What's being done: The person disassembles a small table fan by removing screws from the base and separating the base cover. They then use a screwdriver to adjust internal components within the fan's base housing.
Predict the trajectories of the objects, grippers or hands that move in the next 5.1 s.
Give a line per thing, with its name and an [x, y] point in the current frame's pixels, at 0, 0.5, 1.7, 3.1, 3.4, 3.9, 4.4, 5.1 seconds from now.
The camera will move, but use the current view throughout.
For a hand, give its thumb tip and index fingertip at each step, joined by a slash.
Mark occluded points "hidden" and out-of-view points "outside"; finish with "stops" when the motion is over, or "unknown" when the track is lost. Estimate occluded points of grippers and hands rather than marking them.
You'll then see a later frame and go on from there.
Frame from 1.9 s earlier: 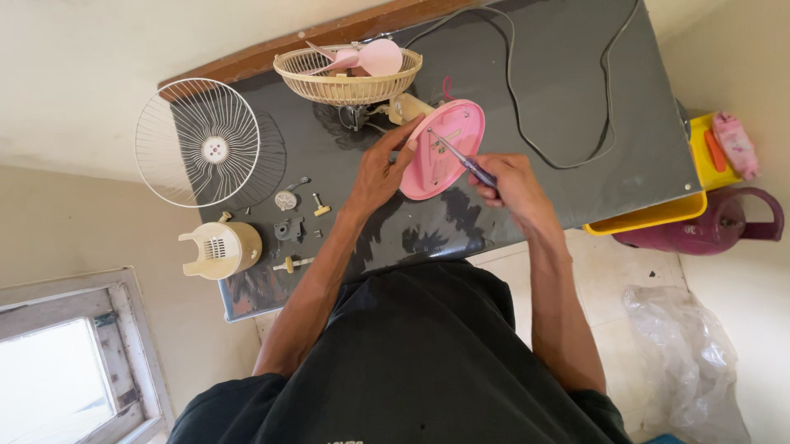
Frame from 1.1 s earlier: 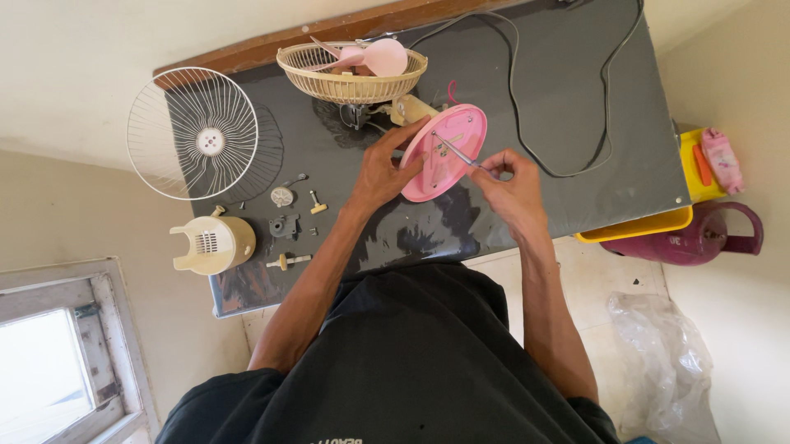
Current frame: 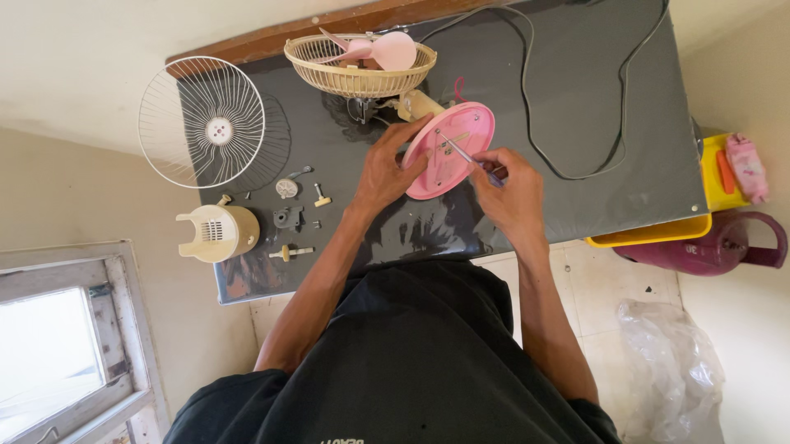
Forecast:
table fan with pink base: [452, 147] [445, 148] [449, 148] [437, 156] [432, 157] [426, 156] [420, 129] [435, 139]
purple-handled screwdriver: [473, 162] [461, 164] [467, 168] [453, 221] [451, 221] [451, 225] [435, 193] [457, 203]
left hand: [429, 155]/[427, 114] [419, 160]/[424, 134] [427, 158]/[430, 137] [428, 198]/[418, 195] [425, 199]/[416, 203] [420, 197]/[411, 199] [413, 176]/[402, 181] [424, 184]/[417, 185]
right hand: [472, 167]/[477, 157] [462, 166]/[461, 156] [464, 181]/[462, 155] [455, 228]/[452, 213] [452, 226]/[450, 212] [447, 215]/[441, 209] [451, 200]/[431, 193] [460, 199]/[455, 201]

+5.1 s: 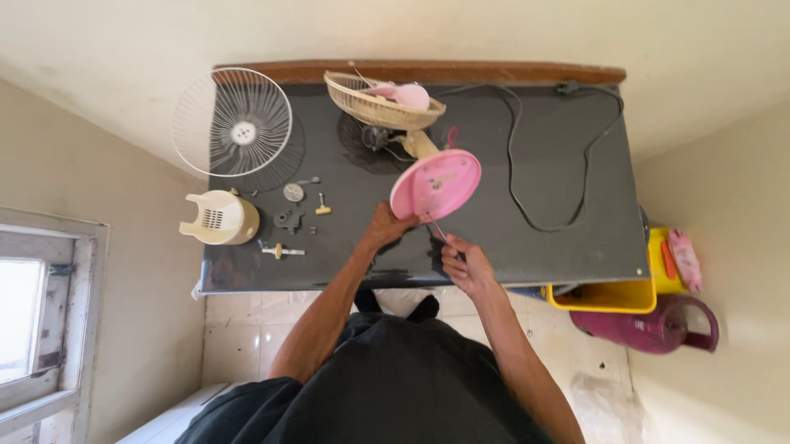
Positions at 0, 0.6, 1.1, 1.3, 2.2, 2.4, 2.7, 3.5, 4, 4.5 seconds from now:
purple-handled screwdriver: [447, 241] [450, 247] [443, 249] [447, 248] [445, 249] [441, 245] [449, 255] stops
right hand: [450, 237]/[445, 238] [456, 241]/[450, 254] [451, 245]/[447, 257] [446, 249]/[450, 256] [440, 250]/[449, 254] [445, 244]/[446, 253] [457, 257]/[445, 247] [451, 252]/[441, 263] stops

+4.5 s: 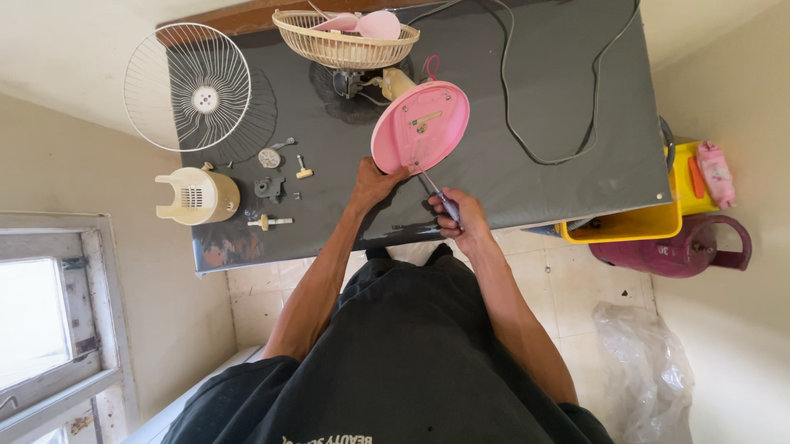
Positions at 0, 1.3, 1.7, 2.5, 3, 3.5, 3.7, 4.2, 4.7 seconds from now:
purple-handled screwdriver: [441, 196] [439, 201] [442, 203] [475, 147] [470, 123] stops
left hand: [409, 169]/[400, 174] [408, 166]/[400, 169] [408, 167]/[400, 166] [421, 116]/[410, 66] [431, 100]/[431, 75] [435, 96]/[433, 74] [435, 97]/[434, 75] stops
right hand: [447, 186]/[437, 202] [436, 192]/[429, 196] [440, 197]/[435, 198] [479, 146]/[474, 137] [475, 127]/[468, 117] [470, 131]/[469, 113] [470, 128]/[469, 114] [479, 123]/[467, 125] [475, 126]/[465, 127]

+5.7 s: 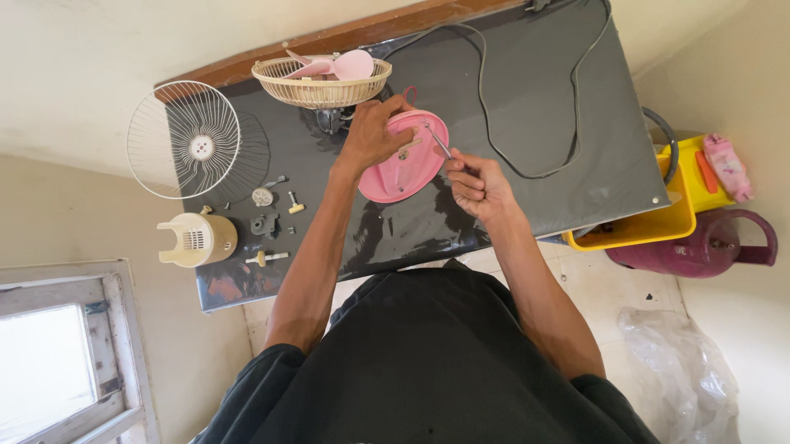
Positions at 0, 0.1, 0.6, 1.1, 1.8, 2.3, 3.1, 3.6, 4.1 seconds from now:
right hand: [459, 153]/[447, 150] [455, 151]/[449, 154] [462, 148]/[469, 165] [454, 155]/[463, 157] [447, 159]/[462, 159] [447, 160]/[459, 157] [460, 139]/[470, 158] [452, 153]/[471, 146] [453, 155]/[471, 153]

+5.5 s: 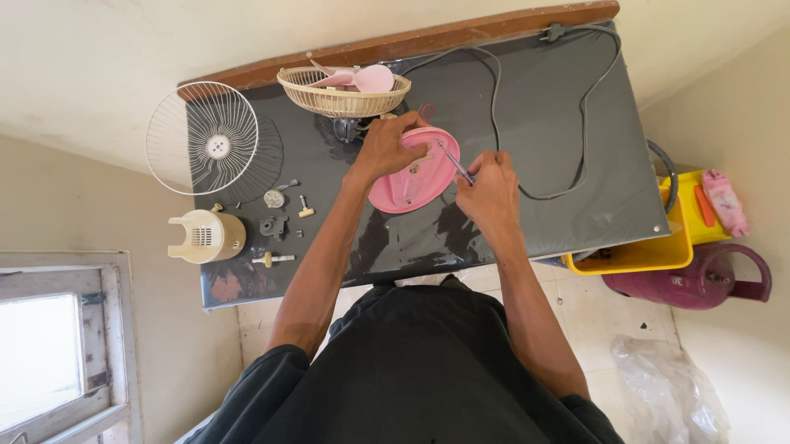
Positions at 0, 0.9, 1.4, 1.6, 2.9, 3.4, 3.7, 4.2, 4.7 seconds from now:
purple-handled screwdriver: [459, 168] [461, 171] [462, 171] [460, 170] [463, 176] [466, 178] [469, 183] [489, 232] [514, 233]
left hand: [426, 149]/[424, 133] [424, 150]/[423, 134] [425, 150]/[422, 134] [425, 150]/[422, 134] [437, 155]/[440, 147] [438, 149]/[436, 149] [445, 153]/[441, 151] [441, 232]/[444, 228] [488, 238]/[488, 235]
right hand: [460, 178]/[473, 176] [459, 180]/[472, 167] [467, 180]/[470, 174] [461, 180]/[468, 170] [460, 183]/[469, 176] [464, 185]/[473, 178] [467, 190]/[475, 184] [486, 240]/[490, 232] [502, 238]/[501, 235]

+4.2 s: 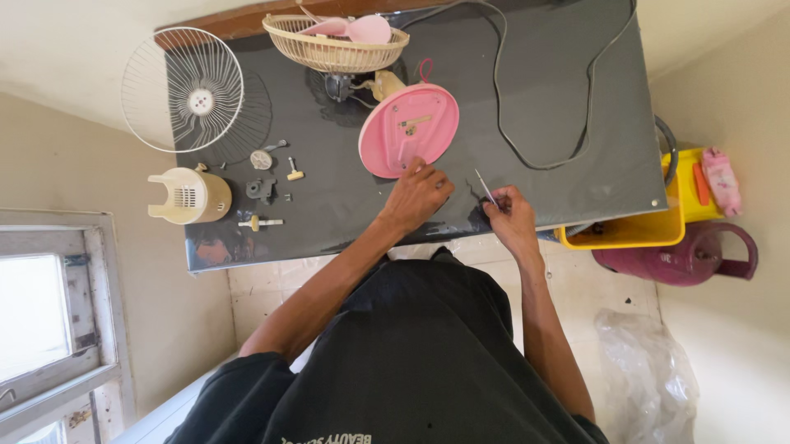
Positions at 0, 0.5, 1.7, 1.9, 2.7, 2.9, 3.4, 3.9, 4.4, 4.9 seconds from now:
purple-handled screwdriver: [490, 196] [517, 198] [499, 190] [455, 196] [421, 204] [424, 202] [423, 201] [419, 202] [421, 201] [476, 219]
small metal screw: [408, 170] [408, 170] [408, 170] [408, 170] [408, 170] [408, 170] [408, 170] [408, 170] [410, 176] [466, 187]
left hand: [441, 194]/[445, 190] [489, 202]/[490, 199] [425, 221]/[427, 214] [384, 208]/[378, 204] [379, 177]/[368, 158] [382, 175]/[375, 162] [392, 179]/[384, 164] [396, 178]/[385, 164] [393, 180]/[383, 168] [389, 198]/[374, 194]
right hand: [487, 204]/[491, 196] [503, 203]/[502, 200] [487, 198]/[491, 195] [449, 203]/[452, 194] [419, 206]/[416, 187] [422, 205]/[419, 186] [422, 204]/[419, 185] [417, 205]/[414, 187] [420, 207]/[417, 188] [473, 217]/[473, 199]

